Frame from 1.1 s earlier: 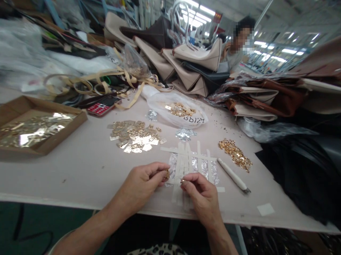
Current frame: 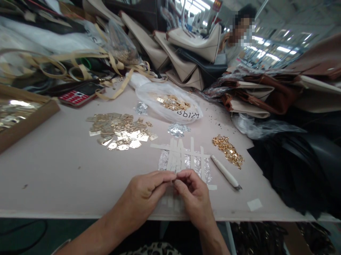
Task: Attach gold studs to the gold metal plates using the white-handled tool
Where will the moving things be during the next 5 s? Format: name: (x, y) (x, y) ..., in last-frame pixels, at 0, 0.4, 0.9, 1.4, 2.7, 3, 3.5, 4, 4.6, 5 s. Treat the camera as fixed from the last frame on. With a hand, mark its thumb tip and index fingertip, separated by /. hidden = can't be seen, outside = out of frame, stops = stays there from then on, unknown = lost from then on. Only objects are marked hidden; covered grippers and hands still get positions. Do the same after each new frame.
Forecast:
gold metal plate: (174, 178) (167, 178) hidden hidden hidden hidden (166, 179) stops
small silver washer: hidden hidden hidden hidden (183, 132) (183, 136) (178, 155) (164, 154) (167, 174) (167, 177)
left hand: (168, 181)/(177, 180) (165, 188)/(173, 182) (161, 193)/(171, 183) (163, 192)/(172, 182) (162, 192)/(172, 183) (165, 193)/(172, 184) (162, 194)/(170, 186) stops
right hand: (177, 181)/(177, 179) (195, 157)/(192, 155) (185, 135)/(181, 132) (186, 136)/(181, 133) (188, 135)/(182, 131) (184, 140)/(182, 134) (182, 163)/(176, 155) (170, 155)/(163, 154) (170, 180)/(168, 176) (171, 179)/(167, 178)

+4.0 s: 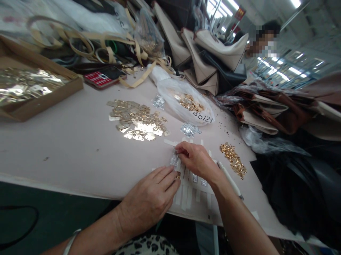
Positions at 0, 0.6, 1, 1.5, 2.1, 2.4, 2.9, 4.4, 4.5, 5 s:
white-handled tool: (230, 180) (230, 180) (230, 180) (230, 180) (236, 175) (218, 181) (199, 177) (197, 178) (197, 176) (207, 177)
small silver washer: (176, 152) (178, 171) (177, 174) hidden hidden hidden hidden hidden hidden hidden
right hand: (181, 153)/(174, 151) (180, 177)/(179, 173) (181, 177)/(177, 175) (197, 170)/(195, 167) (234, 170)/(235, 163) (246, 175)/(242, 170) (225, 161)/(219, 167) (193, 169)/(184, 174) (194, 165)/(184, 170) (212, 160)/(203, 170)

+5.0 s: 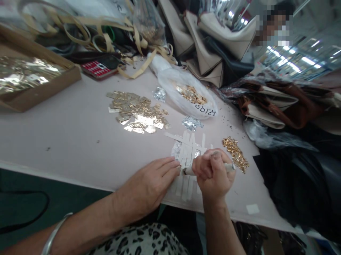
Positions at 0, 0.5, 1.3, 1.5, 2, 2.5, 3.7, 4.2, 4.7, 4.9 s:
white-handled tool: (208, 169) (247, 200) (208, 185) (204, 183) (201, 181) (237, 206) (225, 142) (232, 167) (234, 171) (234, 171)
gold metal plate: (180, 168) (181, 173) (182, 182) (180, 181) (178, 180) (179, 181) hidden hidden hidden hidden
left hand: (171, 179)/(182, 174) (182, 175)/(180, 175) (174, 197)/(182, 192) (175, 197)/(182, 192) (171, 202)/(181, 194) (172, 202)/(175, 204) (131, 130)/(135, 125) unknown
right hand: (214, 152)/(204, 162) (245, 176)/(234, 184) (231, 167)/(226, 172) (228, 166)/(224, 172) (232, 171)/(223, 176) (237, 180)/(221, 196) (213, 137)/(214, 135) (224, 155)/(222, 151) (225, 147)/(220, 144) (224, 148)/(221, 146)

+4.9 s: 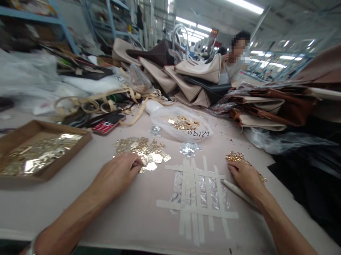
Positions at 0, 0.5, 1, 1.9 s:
gold metal plate: (141, 166) (164, 182) (175, 194) (183, 198)
gold stud: (229, 164) (201, 182) (178, 199) (186, 199)
left hand: (141, 166)/(140, 168) (168, 182)/(164, 180) (174, 200)/(176, 189) (172, 205)/(182, 198)
right hand: (231, 166)/(228, 165) (206, 186)/(202, 182) (180, 201)/(176, 200) (194, 202)/(187, 203)

